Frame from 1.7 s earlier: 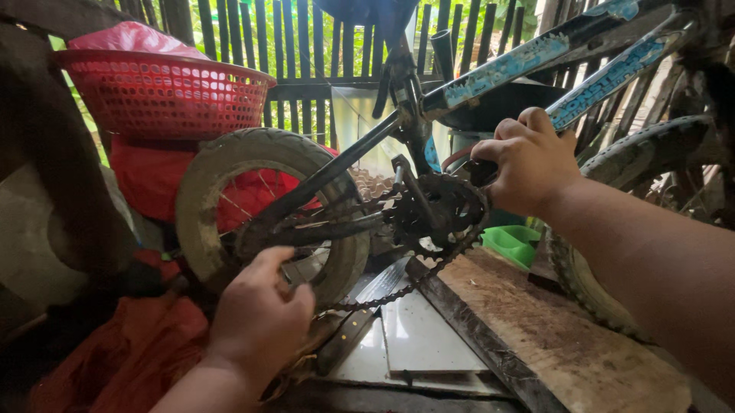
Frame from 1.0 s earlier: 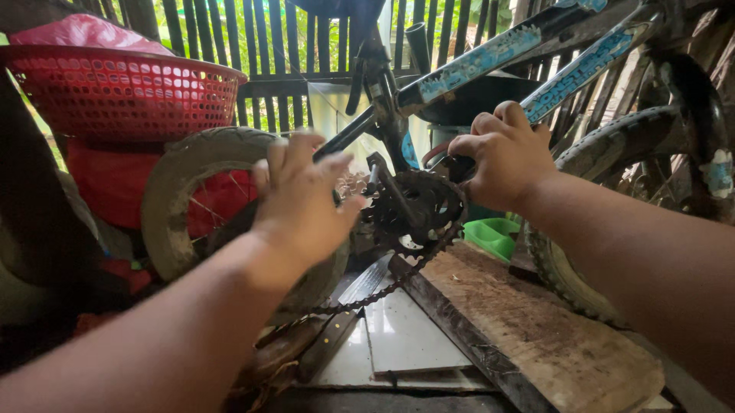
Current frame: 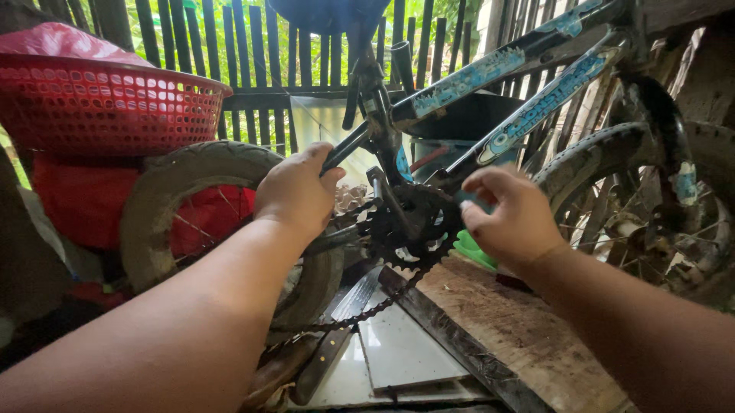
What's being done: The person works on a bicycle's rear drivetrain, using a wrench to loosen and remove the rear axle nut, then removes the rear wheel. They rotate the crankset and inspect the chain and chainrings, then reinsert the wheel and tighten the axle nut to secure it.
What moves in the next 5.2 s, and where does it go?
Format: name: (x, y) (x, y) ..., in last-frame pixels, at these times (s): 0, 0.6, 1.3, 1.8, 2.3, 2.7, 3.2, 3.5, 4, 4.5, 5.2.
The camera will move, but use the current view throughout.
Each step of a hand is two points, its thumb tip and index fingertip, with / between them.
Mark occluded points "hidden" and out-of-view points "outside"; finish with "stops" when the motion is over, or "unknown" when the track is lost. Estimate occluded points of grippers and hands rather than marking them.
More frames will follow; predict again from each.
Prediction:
bicycle chain: (370, 312) (376, 306) (376, 309) (372, 313) (378, 295) (375, 308) (370, 301) (369, 309) stops
right hand: (464, 209)/(463, 190) (453, 226)/(448, 219) (463, 226)/(459, 214) (451, 241)/(456, 249) (468, 235)/(469, 234) (452, 252)/(455, 257) (449, 255)/(454, 265) (447, 258)/(448, 267) (426, 267)/(432, 278) (425, 269)/(437, 280) (451, 217)/(446, 214)

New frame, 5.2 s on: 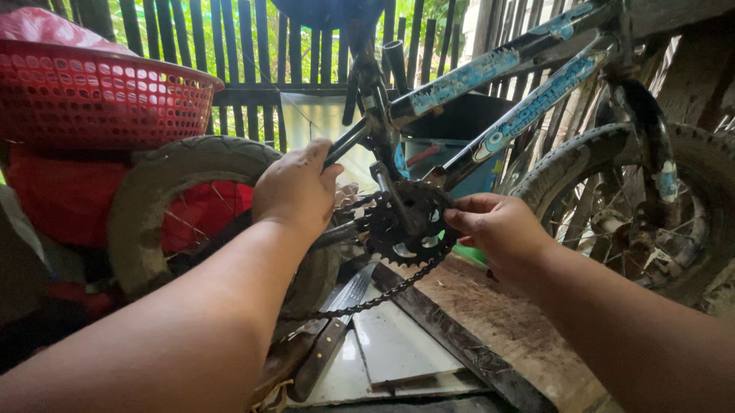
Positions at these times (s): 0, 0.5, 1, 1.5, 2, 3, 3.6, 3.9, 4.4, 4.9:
bicycle chain: (370, 304) (370, 302) (368, 302) (364, 308) (363, 309) (348, 313) (338, 287) (340, 288) (343, 300) (338, 280)
left hand: (335, 167)/(326, 154) (337, 166)/(326, 152) (334, 166)/(326, 153) (334, 170)/(325, 151) (308, 182)/(303, 161) (206, 263)/(200, 257) (194, 242)/(191, 237) (198, 245)/(198, 240) (201, 258)/(199, 253) (197, 251)/(195, 245)
right hand: (449, 214)/(444, 211) (455, 201)/(449, 196) (446, 167)/(444, 170) (439, 181)/(444, 164) (441, 186)/(443, 165) (447, 182)/(447, 165) (452, 184)/(449, 166) (450, 187)/(449, 167) (454, 185)/(447, 165) (448, 187)/(444, 172)

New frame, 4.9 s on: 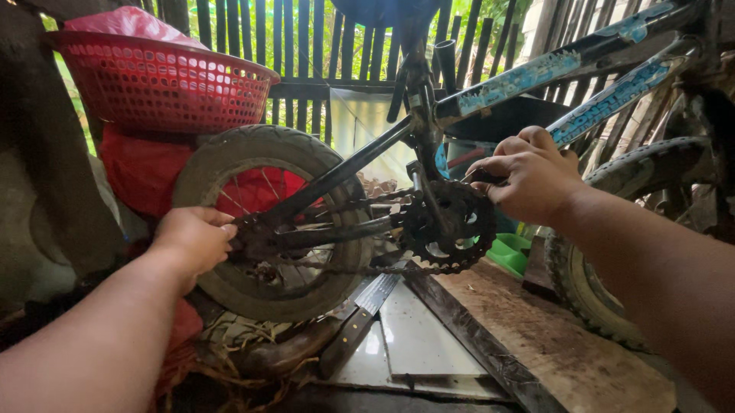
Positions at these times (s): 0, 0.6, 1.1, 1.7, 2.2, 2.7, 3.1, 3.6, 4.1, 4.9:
bicycle chain: (358, 271) (361, 283) (355, 295) (356, 267) (356, 273) (358, 272) (365, 287) (365, 290) (359, 289) (362, 274)
left hand: (236, 230)/(234, 224) (238, 239)/(240, 236) (259, 269)/(251, 265) (229, 261)/(228, 253) (245, 264)/(236, 257) (234, 261)/(233, 247) (221, 260)/(241, 244) (252, 224)/(251, 218) (249, 226)/(249, 218) (242, 211)/(239, 212)

